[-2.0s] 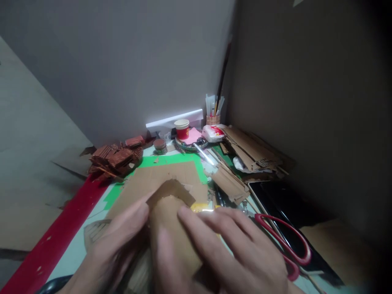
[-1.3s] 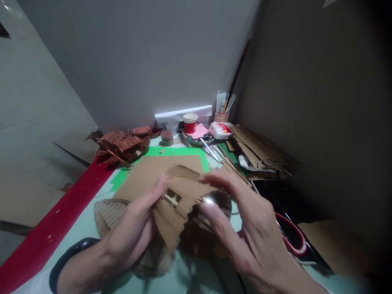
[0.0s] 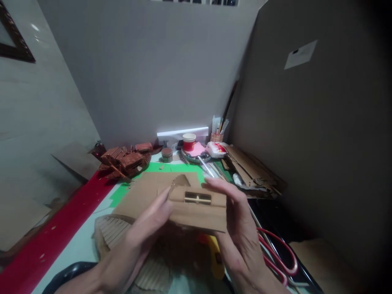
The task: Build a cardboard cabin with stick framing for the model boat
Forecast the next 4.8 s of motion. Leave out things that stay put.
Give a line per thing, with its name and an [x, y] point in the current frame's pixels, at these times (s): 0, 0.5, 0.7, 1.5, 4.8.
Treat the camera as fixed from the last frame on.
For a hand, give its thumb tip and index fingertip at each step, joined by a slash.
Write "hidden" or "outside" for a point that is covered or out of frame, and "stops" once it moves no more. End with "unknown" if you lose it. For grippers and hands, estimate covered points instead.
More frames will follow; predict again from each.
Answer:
cardboard cabin with stick-framed windows: [195, 206] [193, 213] [193, 211] [206, 188] hidden
left hand: [172, 193]/[182, 183] [177, 203]/[190, 188] [179, 200]/[192, 188] [166, 191]/[163, 174] unknown
right hand: [211, 216]/[213, 185] [209, 225]/[211, 192] [209, 222]/[209, 193] [216, 191]/[213, 201] [177, 188]/[177, 180]

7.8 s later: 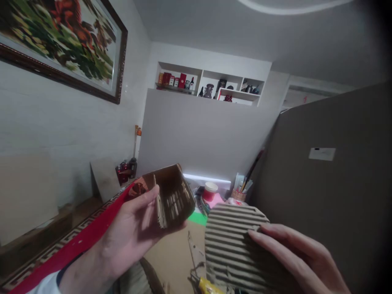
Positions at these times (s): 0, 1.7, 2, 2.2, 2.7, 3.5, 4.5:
cardboard cabin with stick-framed windows: [168, 198] [208, 290] [201, 285] [191, 266] [188, 248] [186, 241] [180, 248]
corrugated cardboard roof piece: hidden [184, 238] [182, 231] [178, 219] [187, 206] [183, 204] [181, 209]

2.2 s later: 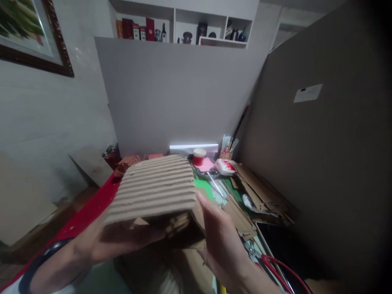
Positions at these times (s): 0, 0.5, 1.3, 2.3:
cardboard cabin with stick-framed windows: [175, 226] [167, 213] [170, 206] [164, 213]
corrugated cardboard roof piece: [156, 188] [162, 173] [162, 173] [161, 178]
right hand: [195, 190]/[184, 190] [190, 201]/[183, 176] [185, 206]/[177, 188] [170, 228]/[170, 195]

